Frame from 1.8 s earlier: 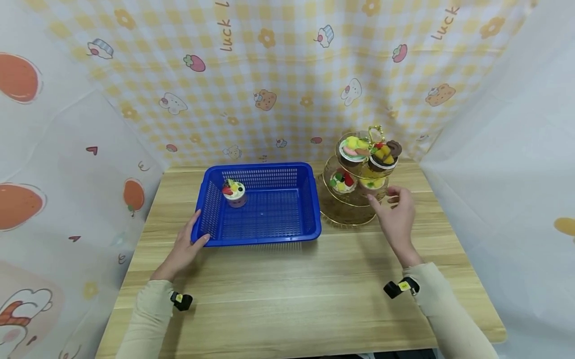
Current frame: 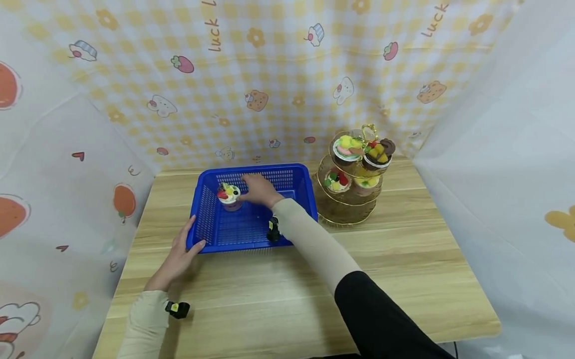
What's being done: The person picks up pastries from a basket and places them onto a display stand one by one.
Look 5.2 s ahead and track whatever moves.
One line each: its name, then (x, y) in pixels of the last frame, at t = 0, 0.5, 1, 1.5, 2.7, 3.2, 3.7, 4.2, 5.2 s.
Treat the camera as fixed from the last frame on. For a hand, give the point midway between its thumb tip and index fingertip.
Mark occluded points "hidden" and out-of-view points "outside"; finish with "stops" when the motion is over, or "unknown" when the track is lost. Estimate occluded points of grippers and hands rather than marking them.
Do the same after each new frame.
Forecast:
pink cupcake with white cream and mixed fruit: (229, 196) (231, 197) (230, 196) (229, 197) (236, 174) (245, 172) (263, 174) (301, 181) (359, 227)
right hand: (234, 188) (230, 194) (229, 199) (228, 202) (232, 176) (242, 174) (260, 176) (300, 184) (360, 230)

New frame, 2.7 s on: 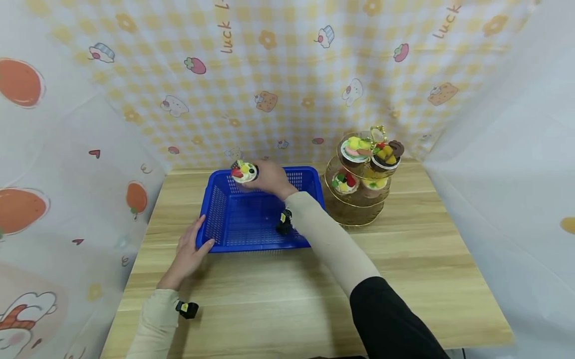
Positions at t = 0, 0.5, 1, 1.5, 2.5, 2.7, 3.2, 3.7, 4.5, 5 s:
pink cupcake with white cream and mixed fruit: (244, 174) (254, 172) (271, 173) (308, 181) (366, 229) (374, 226) (376, 217) (375, 213) (379, 212) (373, 208)
right hand: (240, 175) (250, 173) (268, 176) (307, 184) (367, 232) (375, 229) (375, 221) (374, 218) (379, 215) (372, 211)

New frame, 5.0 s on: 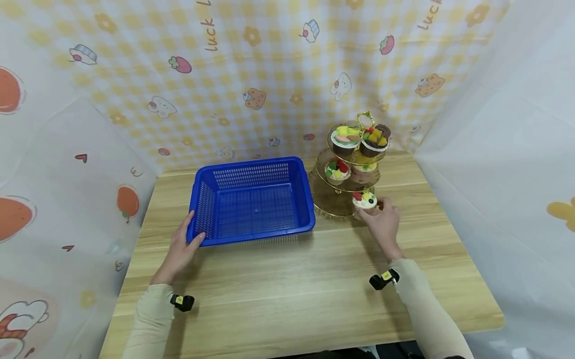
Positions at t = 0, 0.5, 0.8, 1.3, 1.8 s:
pink cupcake with white cream and mixed fruit: (365, 202) (360, 198) (357, 197) (348, 198) (346, 199)
right hand: (364, 205) (359, 198) (357, 198) (349, 196) (348, 199)

